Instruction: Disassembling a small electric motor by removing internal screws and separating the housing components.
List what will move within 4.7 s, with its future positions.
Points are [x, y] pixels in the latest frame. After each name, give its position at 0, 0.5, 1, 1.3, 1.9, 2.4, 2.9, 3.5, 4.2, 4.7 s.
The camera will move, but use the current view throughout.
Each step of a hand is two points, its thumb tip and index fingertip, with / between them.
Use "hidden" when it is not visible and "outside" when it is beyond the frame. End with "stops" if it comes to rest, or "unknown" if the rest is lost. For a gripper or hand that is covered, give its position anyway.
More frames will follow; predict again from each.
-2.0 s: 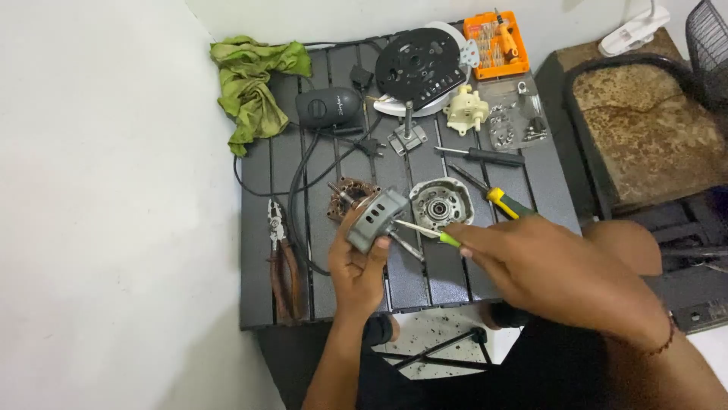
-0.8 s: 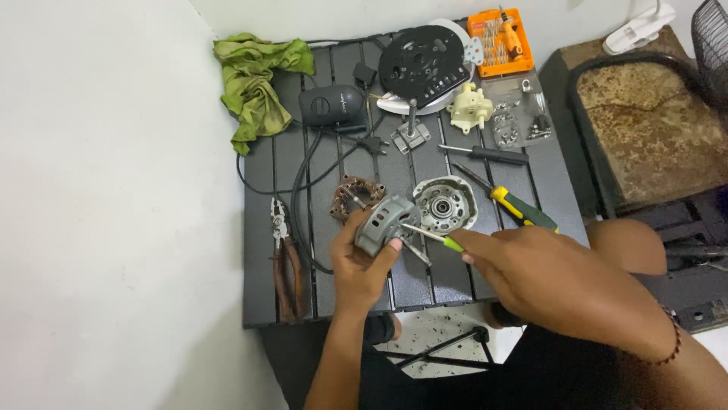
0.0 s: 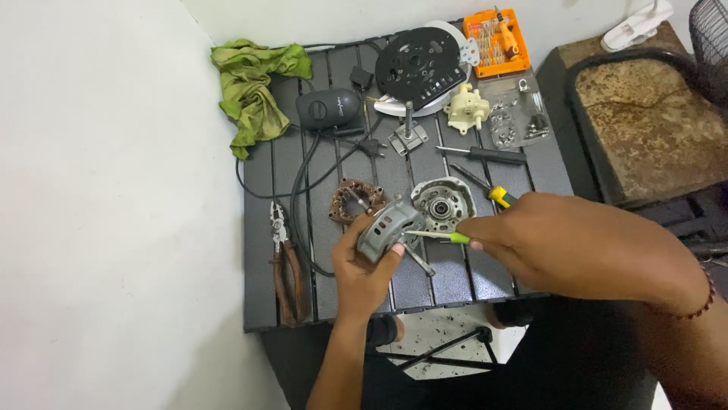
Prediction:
grey motor housing with rotor and shaft: [389, 229] [383, 230] [384, 233] [378, 224] [413, 229] [414, 225] [421, 235] [416, 245] [412, 253] [422, 259]
lime green screwdriver: [461, 238] [447, 235] [438, 237] [452, 219] [463, 194] [465, 195] [471, 201] [461, 215] [452, 222] [462, 219]
left hand: [400, 245]/[387, 230] [393, 243]/[374, 221] [377, 243]/[367, 220] [365, 230]/[361, 208] [428, 258]/[407, 210] [426, 256]/[423, 218] [443, 274]/[416, 244] [408, 252]/[419, 240] [394, 245]/[406, 241] [415, 250]/[423, 226]
right hand: [479, 250]/[478, 254] [492, 246]/[491, 255] [501, 266]/[454, 235] [447, 250]/[452, 217] [439, 216]/[439, 192] [444, 207]/[436, 197] [451, 210]/[443, 215] [438, 224]/[439, 235] [429, 235]/[439, 248] [460, 244]/[460, 211]

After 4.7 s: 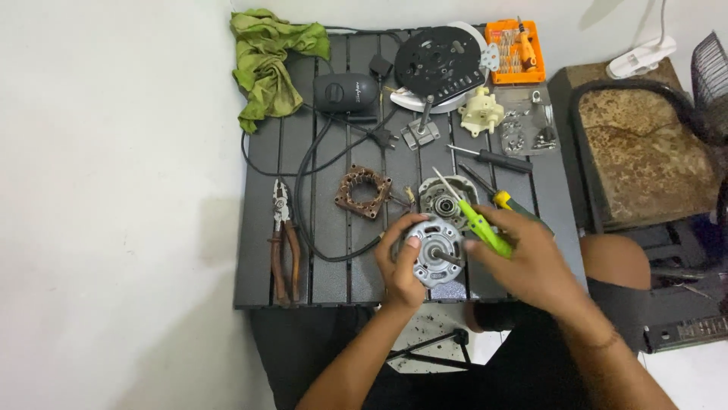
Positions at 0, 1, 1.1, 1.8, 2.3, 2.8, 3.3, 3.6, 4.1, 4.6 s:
grey motor housing with rotor and shaft: [432, 251] [415, 241] [416, 241] [415, 235] [420, 232] [426, 236] [426, 246] [431, 240] [422, 237] [442, 250]
lime green screwdriver: [472, 216] [446, 222] [439, 221] [433, 212] hidden hidden hidden [440, 214] [448, 231] [481, 260]
left hand: [427, 241]/[435, 218] [393, 234]/[401, 215] [393, 232]/[403, 213] [421, 244]/[408, 209] [447, 261]/[412, 204] [450, 261]/[420, 201] [452, 258]/[436, 218] [453, 268]/[429, 203] [447, 264]/[424, 206] [463, 282]/[446, 218]
right hand: [469, 240]/[471, 209] [483, 227]/[452, 214] [471, 221]/[468, 227] [478, 199]/[495, 215] [461, 220]/[475, 224] [472, 222]/[467, 231] [462, 226]/[477, 243] [493, 204]/[481, 220] [487, 256]/[460, 233] [521, 303]/[489, 259]

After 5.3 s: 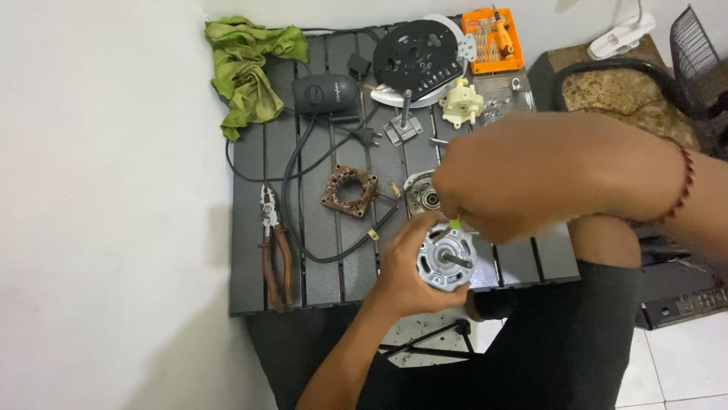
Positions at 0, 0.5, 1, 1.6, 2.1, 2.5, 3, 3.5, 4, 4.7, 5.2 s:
lime green screwdriver: [455, 223] [438, 212] hidden hidden [434, 205] [432, 208] [489, 194] [537, 182] [493, 204] [537, 193] [467, 199]
left hand: [465, 283]/[448, 224] [459, 278]/[437, 216] [461, 280]/[429, 219] [462, 283]/[434, 225] [462, 284]/[428, 214] [458, 285]/[443, 230] [460, 286]/[451, 221] [455, 288]/[443, 214] [452, 283]/[433, 212] stops
right hand: [501, 198]/[510, 198] [460, 177]/[454, 161] [422, 211]/[467, 190] [446, 201]/[465, 193] [444, 167]/[435, 158] [436, 183]/[443, 163] [493, 218]/[492, 236] [528, 206]/[529, 182] [460, 225]/[467, 196] [487, 209]/[500, 182] [453, 218]/[454, 192]

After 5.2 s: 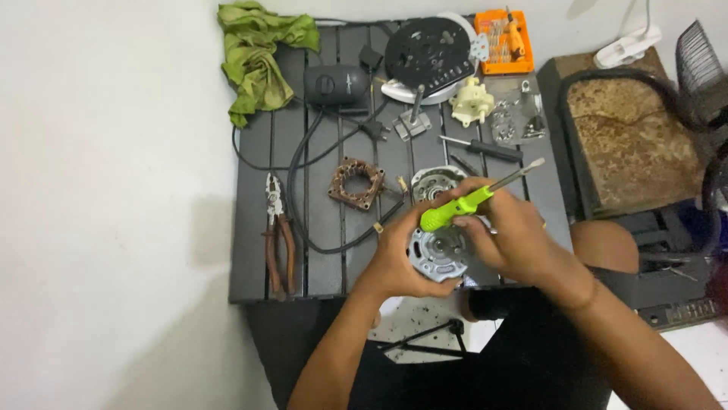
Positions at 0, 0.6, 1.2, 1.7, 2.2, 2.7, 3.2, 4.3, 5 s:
lime green screwdriver: [475, 198] [471, 208] [520, 204] [490, 194] [522, 171] [489, 235] [488, 234] [449, 202] [466, 252]
right hand: [461, 216]/[463, 190] [457, 226]/[455, 200] [474, 217]/[468, 196] [466, 217]/[462, 191] [524, 207]/[507, 163] [513, 253]/[497, 224] [509, 252]/[499, 228] [484, 181]/[487, 198] [496, 285]/[474, 261]

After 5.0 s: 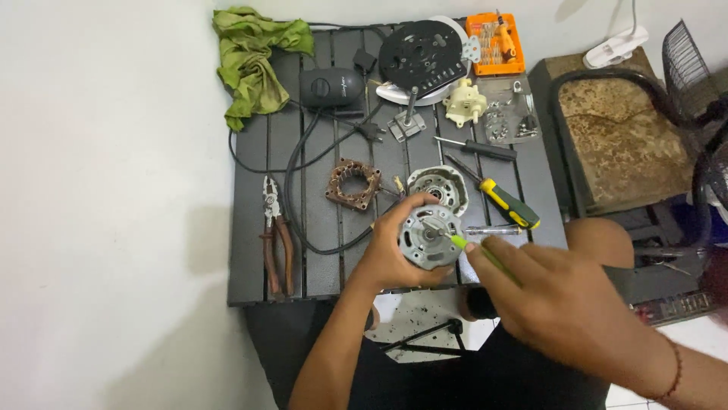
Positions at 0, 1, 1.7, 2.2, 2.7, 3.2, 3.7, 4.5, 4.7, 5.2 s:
grey motor housing with rotor and shaft: [430, 237] [426, 237] [379, 208] [353, 212] [364, 212] [390, 217] [366, 219] [370, 218] stops
lime green screwdriver: [466, 246] [518, 239] [546, 198] [511, 177] stops
left hand: [451, 271]/[440, 204] [443, 272]/[425, 195] [376, 220]/[364, 192] [324, 227]/[353, 182] [336, 228]/[364, 181] [384, 254]/[385, 185] [378, 239]/[377, 178] [357, 228]/[383, 181] [368, 234]/[392, 185] [365, 236]/[390, 183]
right hand: [497, 278]/[475, 255] [525, 258]/[528, 233] [548, 214]/[543, 190] [501, 218]/[501, 201] [413, 245]/[418, 231] [433, 239]/[431, 236] [422, 225]/[418, 234] [428, 220]/[428, 218] stops

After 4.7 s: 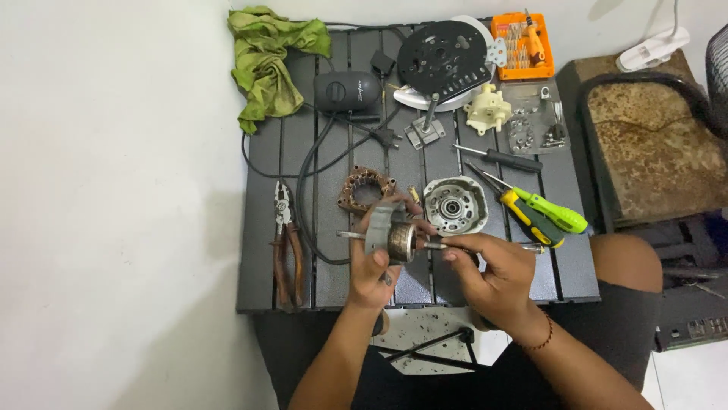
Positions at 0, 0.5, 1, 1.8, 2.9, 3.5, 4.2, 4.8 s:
grey motor housing with rotor and shaft: [388, 237] [388, 237] [391, 239] [340, 226] [302, 219] [309, 218] stops
left hand: [380, 256]/[407, 201] [377, 258]/[404, 199] [396, 266]/[398, 197] [295, 236]/[340, 184] [267, 230]/[301, 188] [270, 228]/[305, 187] [270, 234]/[308, 186] [275, 235]/[312, 188]
right hand: [446, 244]/[442, 240] [447, 243]/[445, 240] [456, 236]/[450, 236] [449, 248]/[478, 172] [422, 211]/[422, 209] [444, 215]/[438, 181] [450, 215]/[448, 194] [446, 224]/[446, 208]

